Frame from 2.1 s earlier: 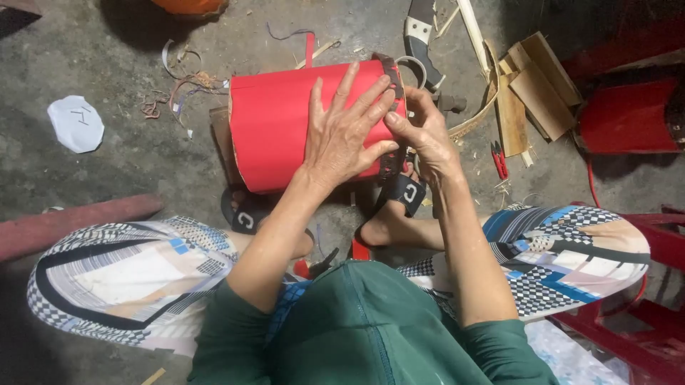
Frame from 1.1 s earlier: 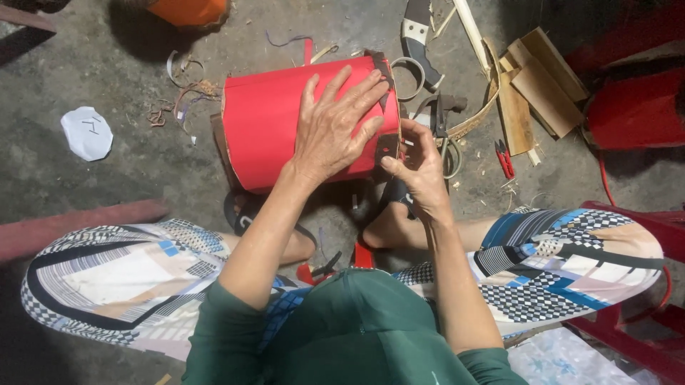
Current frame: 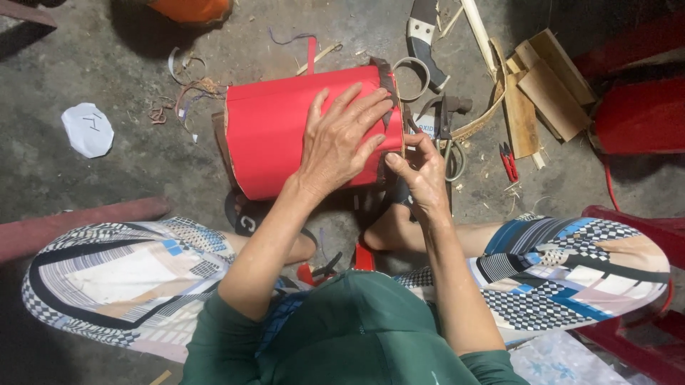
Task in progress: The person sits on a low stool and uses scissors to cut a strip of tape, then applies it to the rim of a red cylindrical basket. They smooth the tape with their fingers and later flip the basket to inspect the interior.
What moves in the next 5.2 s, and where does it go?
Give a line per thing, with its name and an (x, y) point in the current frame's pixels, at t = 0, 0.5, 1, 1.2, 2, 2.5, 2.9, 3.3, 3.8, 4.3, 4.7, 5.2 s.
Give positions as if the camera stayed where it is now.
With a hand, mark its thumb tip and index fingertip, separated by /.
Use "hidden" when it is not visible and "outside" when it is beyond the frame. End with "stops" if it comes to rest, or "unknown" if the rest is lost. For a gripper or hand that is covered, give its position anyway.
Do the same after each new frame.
large metal scissors: (446, 141) (446, 141) (446, 141) (446, 141) (446, 141) (446, 141) (446, 141) (445, 141) (447, 123) (491, 117) (456, 131) (457, 112)
left hand: (384, 138)/(392, 106) (385, 112)/(389, 105) (393, 119)/(395, 117) (393, 128)/(395, 113) (376, 136)/(391, 114) (375, 144)/(391, 126) (379, 135)/(391, 124) (378, 134)/(392, 122) (376, 130)/(391, 117) (375, 126)/(388, 88) (369, 117)/(389, 79) (353, 115)/(380, 68)
right hand: (387, 155)/(397, 140) (389, 154)/(399, 140) (387, 157)/(398, 141) (387, 153)/(398, 139) (387, 151)/(398, 136) (472, 123)/(465, 119) (459, 126)/(463, 119) (436, 165)/(445, 164) (440, 155)/(447, 146) (465, 152)/(496, 134) (447, 169)/(486, 135) (463, 138)/(505, 98)

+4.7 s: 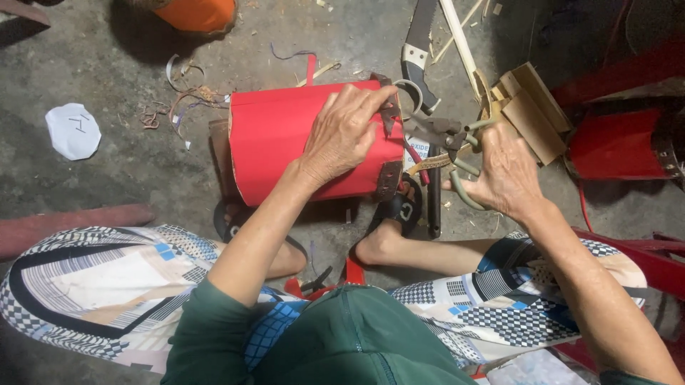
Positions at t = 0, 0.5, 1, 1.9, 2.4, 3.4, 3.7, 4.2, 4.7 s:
large metal scissors: (455, 142) (454, 125) (435, 116) (439, 119) (433, 115) (421, 99) (418, 98) (416, 97) (422, 106)
brown perforated trim strip: (389, 98) (384, 101) (386, 96) (390, 98) (402, 75) stops
left hand: (369, 127)/(391, 92) (355, 125)/(384, 81) (345, 130)/(380, 74) (354, 111)/(388, 76) (401, 80)/(406, 88) (399, 75)/(397, 92) (400, 74)/(397, 91) (401, 78)/(401, 91) (400, 77)/(404, 86)
right hand: (441, 181)/(478, 150) (455, 153)/(496, 117) (432, 139)/(478, 112) (432, 140)/(473, 118) (433, 139)/(439, 143) (410, 118)/(424, 121) (391, 124)/(425, 112) (402, 112)/(425, 112) (404, 112)/(429, 134)

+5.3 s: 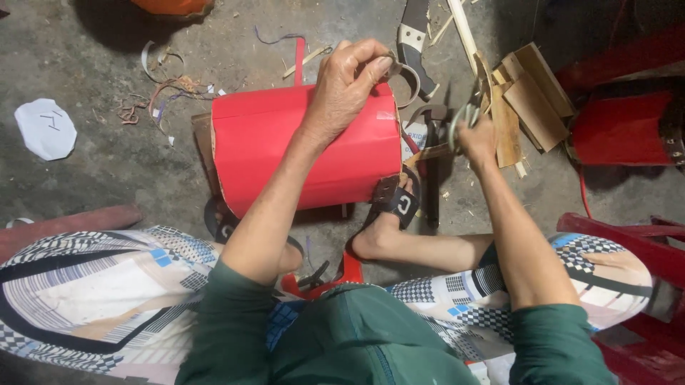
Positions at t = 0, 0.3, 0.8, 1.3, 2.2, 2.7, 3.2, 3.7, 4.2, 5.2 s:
red cylindrical basket: (306, 148) (306, 148) (306, 148) (306, 148) (307, 145) (306, 133) (301, 126) (305, 152) (304, 150) (314, 152)
large metal scissors: (469, 110) (420, 123) stops
brown perforated trim strip: (387, 71) (384, 69) (385, 70) (395, 71) (373, 46) (386, 35) (374, 40) (372, 72) (370, 69) (368, 60)
left hand: (389, 60)/(391, 73) (383, 57)/(386, 76) (383, 58)/(383, 66) (393, 72)/(391, 72) (412, 148)/(385, 79) (406, 100)/(378, 33) (377, 44)/(370, 65) (375, 79)/(370, 96) (371, 72)/(369, 84) (368, 55)/(355, 85)
right hand: (458, 122)/(460, 115) (417, 137)/(429, 136) (419, 63)/(422, 54) (395, 69)/(402, 63) (378, 3)/outside (388, 28)/(394, 23) (425, 158)/(409, 168) (391, 163)/(380, 164) (401, 170)/(400, 208) (419, 195)/(413, 167)

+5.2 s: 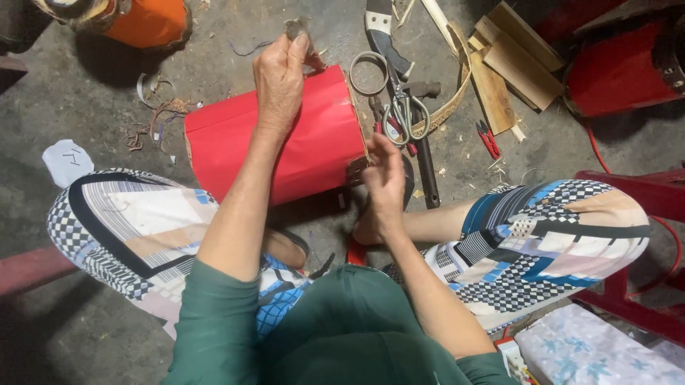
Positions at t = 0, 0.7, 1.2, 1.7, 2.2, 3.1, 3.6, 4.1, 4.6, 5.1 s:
brown perforated trim strip: (305, 41) (306, 48) (307, 33) (303, 21) (309, 27) (319, 35) (327, 66) stops
left hand: (302, 36)/(301, 68) (303, 38)/(313, 61) (303, 13)/(317, 37) outside/(304, 14) (274, 3)/(299, 13) (314, 23)/(326, 39) (338, 75)/(343, 75) (340, 101)/(344, 90) (332, 116)/(345, 104) (323, 110)/(348, 96)
right hand: (379, 160)/(376, 137) (361, 162)/(362, 146) (353, 153)/(363, 149) (351, 152)/(362, 150) (354, 155)/(364, 153) (353, 151)/(363, 147) (349, 152)/(362, 145) stops

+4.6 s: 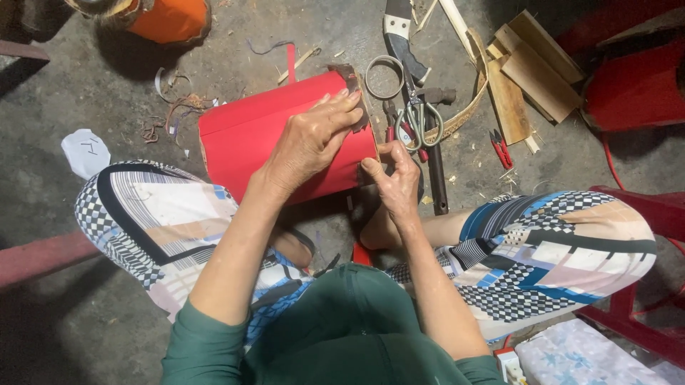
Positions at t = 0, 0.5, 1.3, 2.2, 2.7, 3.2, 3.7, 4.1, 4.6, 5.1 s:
large metal scissors: (415, 108) (415, 108) (415, 108) (415, 108) (415, 108) (415, 117) (483, 103) (441, 73) (334, 74) (332, 83)
brown perforated trim strip: (349, 83) (349, 81) (345, 78) (344, 67) (342, 70) (343, 72) (344, 74) (342, 75) (338, 77) (341, 82)
left hand: (351, 126)/(364, 115) (342, 120)/(368, 108) (364, 168)/(358, 102) (363, 141)/(351, 78) (364, 145)/(350, 84) (366, 147)/(349, 86) (365, 152)/(350, 90) (361, 157)/(353, 96) (363, 157)/(348, 103) (360, 156)/(345, 103)
right hand: (363, 160)/(376, 153) (362, 158)/(375, 151) (392, 139)/(373, 140) (452, 124)/(454, 121) (430, 139)/(431, 137) (419, 136)/(422, 136) (450, 108)/(465, 105) (408, 96)/(422, 100) (352, 98)/(376, 96) (376, 101)/(386, 106)

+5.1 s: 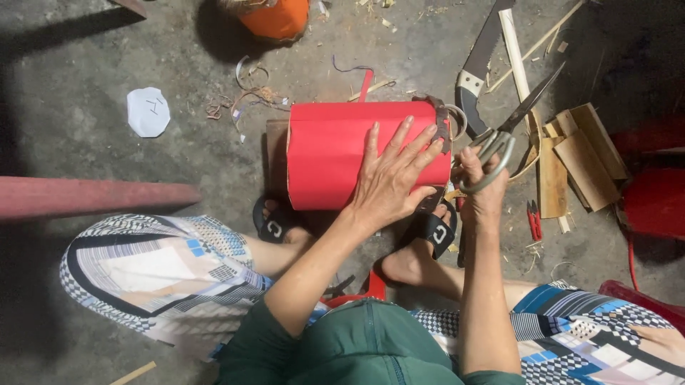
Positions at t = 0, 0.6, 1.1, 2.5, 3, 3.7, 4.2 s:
red cylindrical basket: (367, 154) (367, 124) (372, 128) (362, 150) stops
large metal scissors: (505, 130) (527, 197) (542, 169) stops
roll of tape: (452, 123) (452, 123) (452, 123) (468, 170) (466, 174) (471, 165) (461, 154)
brown perforated trim strip: (441, 121) (437, 144) (448, 92) (441, 109) stops
left hand: (432, 191)/(442, 141) (447, 126)/(442, 79) (444, 149)/(446, 97) (433, 184)/(447, 129) (427, 187)/(452, 135) (433, 187)/(446, 147) (434, 188)/(447, 143)
right hand: (463, 146)/(466, 153) (492, 204)/(506, 212) (490, 153)/(492, 153) (499, 180)/(492, 176) (497, 171)/(481, 167) (495, 159)/(493, 146) (462, 173)/(458, 176)

